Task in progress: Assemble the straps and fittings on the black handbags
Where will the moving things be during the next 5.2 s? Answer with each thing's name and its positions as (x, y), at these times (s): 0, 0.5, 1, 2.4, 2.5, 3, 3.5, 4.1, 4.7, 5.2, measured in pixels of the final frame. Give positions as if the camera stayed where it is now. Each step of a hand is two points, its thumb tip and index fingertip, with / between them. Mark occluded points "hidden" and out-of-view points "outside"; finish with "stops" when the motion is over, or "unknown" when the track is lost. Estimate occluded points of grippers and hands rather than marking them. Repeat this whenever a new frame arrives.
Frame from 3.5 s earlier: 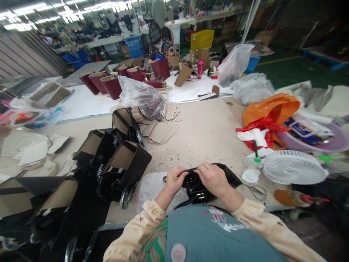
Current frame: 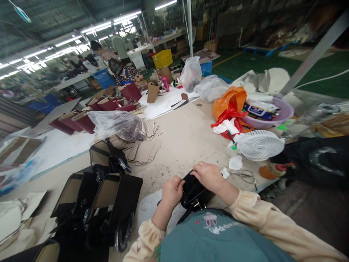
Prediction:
black handbag with straps: (195, 189) (195, 191) (196, 189) (198, 186) (198, 186) (200, 188) (202, 187) (187, 176) (189, 175) (197, 174)
left hand: (182, 181)/(182, 186) (188, 177)/(187, 179) (188, 177)/(187, 180) (191, 171)/(190, 175) (191, 172)/(190, 175) (198, 168)/(199, 168) (196, 165)/(195, 168) (173, 159)/(172, 162) (179, 174)/(177, 185) (198, 186)/(205, 198)
right hand: (192, 172)/(196, 172) (195, 172)/(195, 170) (198, 170)/(196, 168) (201, 166)/(202, 166) (201, 166)/(202, 166) (203, 165)/(204, 168) (214, 174)/(219, 158) (206, 191)/(207, 171) (199, 188)/(201, 170) (212, 168)/(205, 165)

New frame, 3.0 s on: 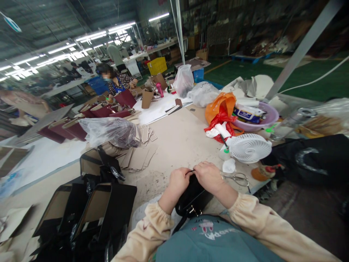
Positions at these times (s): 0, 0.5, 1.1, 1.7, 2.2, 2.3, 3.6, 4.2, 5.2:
black handbag with straps: (193, 194) (196, 193) (180, 183) (182, 181) (190, 180) (192, 187) stops
left hand: (191, 174)/(192, 173) (189, 171)/(188, 174) (166, 166)/(165, 169) (172, 181)/(170, 192) (191, 193)/(198, 205) (201, 205)/(207, 223) (192, 180)/(189, 181) stops
right hand: (195, 171)/(197, 173) (206, 180)/(210, 163) (199, 197)/(199, 177) (193, 194)/(194, 175) (205, 173)/(198, 170) (207, 177)/(201, 176) (210, 179)/(201, 173) (203, 176)/(199, 169) (200, 177)/(196, 174)

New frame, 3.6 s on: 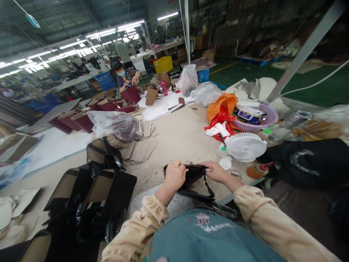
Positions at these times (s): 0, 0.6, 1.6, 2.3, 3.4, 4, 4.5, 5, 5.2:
left hand: (187, 170)/(185, 171) (186, 169)/(186, 170) (186, 169)/(186, 170) (190, 172)/(189, 171) (189, 170)/(188, 170) (189, 182)/(187, 181) (191, 188)/(193, 188) (192, 179)/(189, 176) (187, 170)/(186, 172)
right hand: (205, 171)/(197, 165) (198, 167)/(195, 160) (195, 168)/(192, 165) (195, 170)/(193, 168) (197, 168)/(196, 167) stops

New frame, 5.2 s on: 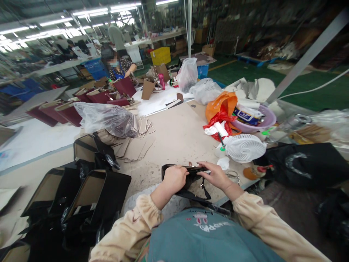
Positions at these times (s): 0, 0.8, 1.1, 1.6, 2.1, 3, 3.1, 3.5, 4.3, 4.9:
left hand: (187, 173)/(186, 174) (186, 165)/(183, 166) (186, 164)/(183, 165) (186, 163)/(184, 165) (186, 164)/(184, 165) (190, 166)/(190, 164) (190, 166)/(190, 164) (191, 163)/(189, 164) stops
right hand: (199, 173)/(197, 164) (200, 166)/(197, 164) (200, 165)/(197, 163) (197, 166)/(196, 161) (196, 164)/(196, 165) stops

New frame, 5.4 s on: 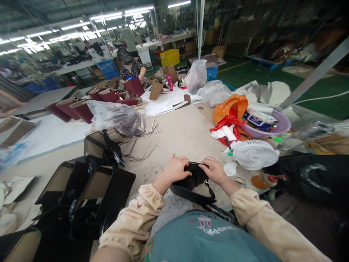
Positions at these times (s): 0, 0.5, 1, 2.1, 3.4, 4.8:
black handbag with straps: (193, 180) (191, 180) (191, 179) (190, 180) (186, 183) (186, 180)
left hand: (191, 174)/(188, 167) (187, 163)/(186, 164) (188, 161)/(186, 162) (186, 163)/(185, 163) (181, 168)/(182, 168) (178, 164)/(177, 167)
right hand: (200, 165)/(201, 168) (200, 165)/(200, 167) (200, 164)/(201, 167) (194, 165)/(196, 167) (187, 167)/(188, 168) (187, 165)/(189, 167)

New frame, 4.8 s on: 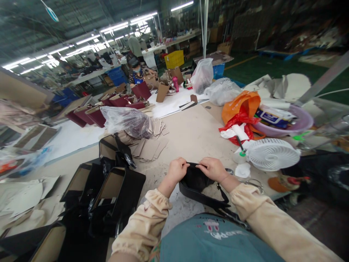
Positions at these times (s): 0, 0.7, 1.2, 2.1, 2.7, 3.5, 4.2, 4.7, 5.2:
black handbag with straps: (196, 181) (197, 181) (196, 184) (196, 182) (194, 182) (201, 179) (201, 178) (195, 175) (196, 174)
left hand: (188, 165)/(187, 168) (188, 163)/(186, 166) (187, 167)/(185, 170) (183, 164)/(181, 168) (183, 164)/(182, 167) (184, 178)/(181, 160) (192, 158)/(194, 155) (191, 155)/(192, 155) (192, 152)/(191, 152)
right hand: (197, 166)/(199, 168) (203, 166)/(203, 166) (191, 167)/(191, 166) (191, 165)/(193, 168) (189, 167)/(187, 162) (194, 160)/(198, 163) (199, 159)/(201, 162) (197, 158)/(200, 162) (197, 157)/(202, 161)

